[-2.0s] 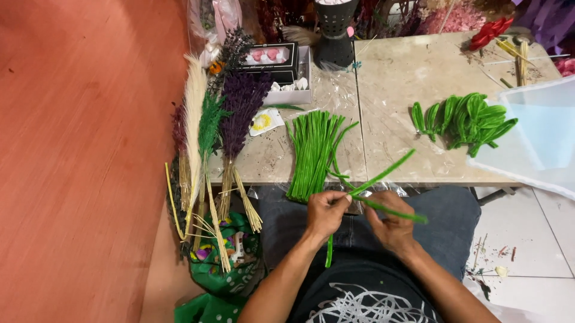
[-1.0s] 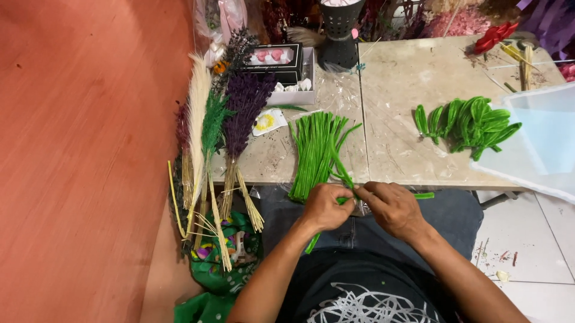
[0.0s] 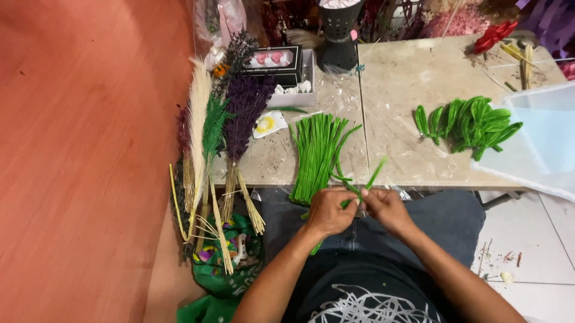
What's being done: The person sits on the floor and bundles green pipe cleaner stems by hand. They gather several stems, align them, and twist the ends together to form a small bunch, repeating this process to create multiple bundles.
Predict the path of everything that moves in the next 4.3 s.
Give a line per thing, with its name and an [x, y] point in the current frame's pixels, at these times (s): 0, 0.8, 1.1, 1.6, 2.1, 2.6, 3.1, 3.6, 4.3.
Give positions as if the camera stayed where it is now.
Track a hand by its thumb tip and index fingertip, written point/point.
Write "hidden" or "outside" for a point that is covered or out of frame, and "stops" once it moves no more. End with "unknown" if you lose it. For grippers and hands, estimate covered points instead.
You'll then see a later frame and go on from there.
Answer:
small bunch of green pipe cleaners: [358, 197] [361, 201] [361, 195] [357, 214] [356, 215] [359, 204] [366, 220] [359, 219] [355, 218]
right hand: [360, 189]/[366, 208] [362, 205]/[358, 202] [366, 198]/[364, 202] [359, 192]/[359, 193] [360, 190]/[359, 192] [359, 191]/[360, 196] [362, 187]/[362, 189] [360, 186]/[360, 189] [356, 186]/[357, 188]

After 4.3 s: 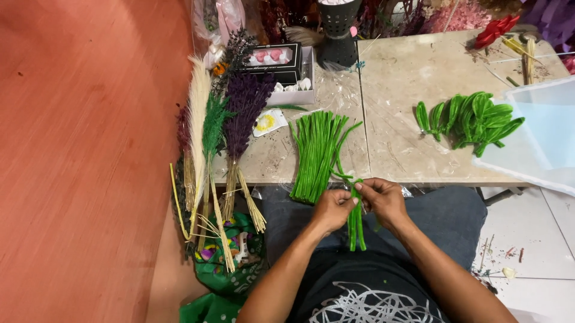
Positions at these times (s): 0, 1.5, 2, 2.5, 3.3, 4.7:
small bunch of green pipe cleaners: [356, 215] [351, 206] [351, 203] [350, 202] [355, 203] [357, 210]
left hand: [357, 200]/[355, 198] [351, 208]/[357, 215] [351, 207]/[357, 213] [349, 205]/[356, 212] [355, 207]/[362, 211] [361, 210]/[360, 221]

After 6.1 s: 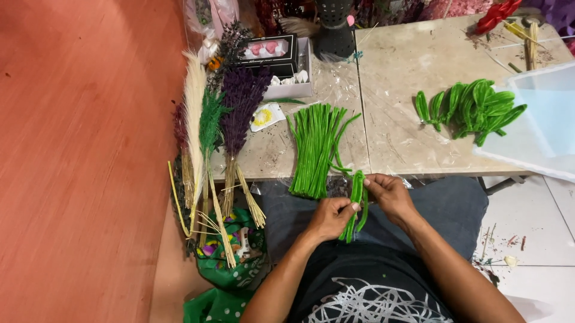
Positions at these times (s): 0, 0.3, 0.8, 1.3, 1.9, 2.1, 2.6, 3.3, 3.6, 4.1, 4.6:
left hand: [356, 204]/[352, 218] [352, 201]/[348, 215] [355, 204]/[352, 217] [357, 206]/[350, 220] [353, 185]/[351, 183] [350, 191]/[351, 189] [352, 192]/[352, 189] [357, 196]/[360, 195] [357, 197]/[358, 192] [361, 201]/[362, 199] [359, 191]/[357, 182]
right hand: [361, 180]/[357, 181] [363, 181]/[360, 182] [366, 179]/[362, 181] [359, 184]/[356, 186] [351, 194]/[349, 177] [362, 186]/[356, 182] [363, 181]/[354, 176] [359, 196]/[356, 202] [364, 194]/[360, 197] [364, 196]/[365, 205] [360, 190]/[357, 191]

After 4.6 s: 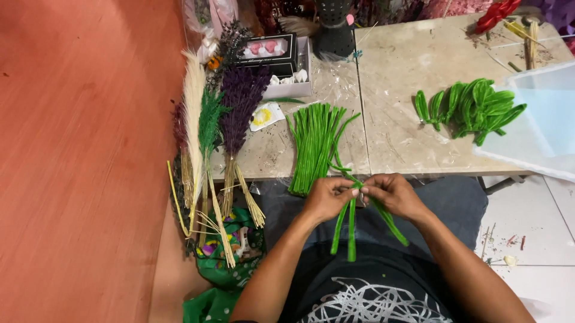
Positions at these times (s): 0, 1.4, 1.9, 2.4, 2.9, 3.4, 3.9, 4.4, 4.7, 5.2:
left hand: [359, 191]/[357, 182] [354, 193]/[354, 194] [353, 198]/[354, 200] [355, 202]/[357, 204] [359, 204]/[360, 207] [360, 204]/[360, 207] [363, 205]/[363, 209] [358, 205]/[356, 208] stops
right hand: [360, 190]/[357, 191] [358, 181]/[360, 184] [359, 180]/[361, 184] [367, 171]/[365, 177] [366, 182]/[372, 190] [364, 179]/[369, 188] [361, 187]/[367, 189] [361, 186]/[367, 189] [369, 179]/[364, 183] [362, 190]/[362, 188]

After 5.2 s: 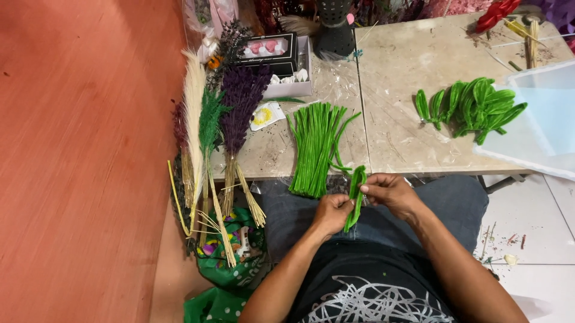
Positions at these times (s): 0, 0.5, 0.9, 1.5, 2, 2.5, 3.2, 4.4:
small bunch of green pipe cleaners: [356, 197] [357, 194] [357, 195] [350, 186] [350, 186] [350, 187] [353, 191] [348, 183]
left hand: [355, 202]/[356, 205] [357, 200]/[358, 207] [359, 199]/[357, 207] [351, 190]/[353, 197] [355, 190]/[354, 191] [355, 190]/[353, 190] [356, 196]/[357, 200] [353, 190]/[353, 193]

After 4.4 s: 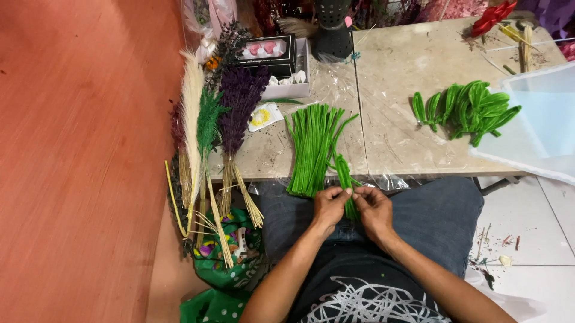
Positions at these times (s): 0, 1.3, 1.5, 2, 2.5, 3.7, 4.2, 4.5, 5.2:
left hand: [351, 191]/[350, 193] [358, 193]/[355, 194] [350, 184]/[350, 185] [338, 172]/[336, 177] [332, 160]/[332, 160] [360, 193]/[355, 204] [330, 167]/[339, 177] [355, 194]/[361, 197] [360, 185]/[362, 196]
right hand: [352, 194]/[355, 190] [346, 196]/[349, 208] [347, 200]/[347, 212] [350, 201]/[347, 214] [351, 202]/[349, 215] [351, 203]/[350, 212] [351, 208]/[348, 217] [349, 209]/[346, 219] [354, 206]/[356, 212]

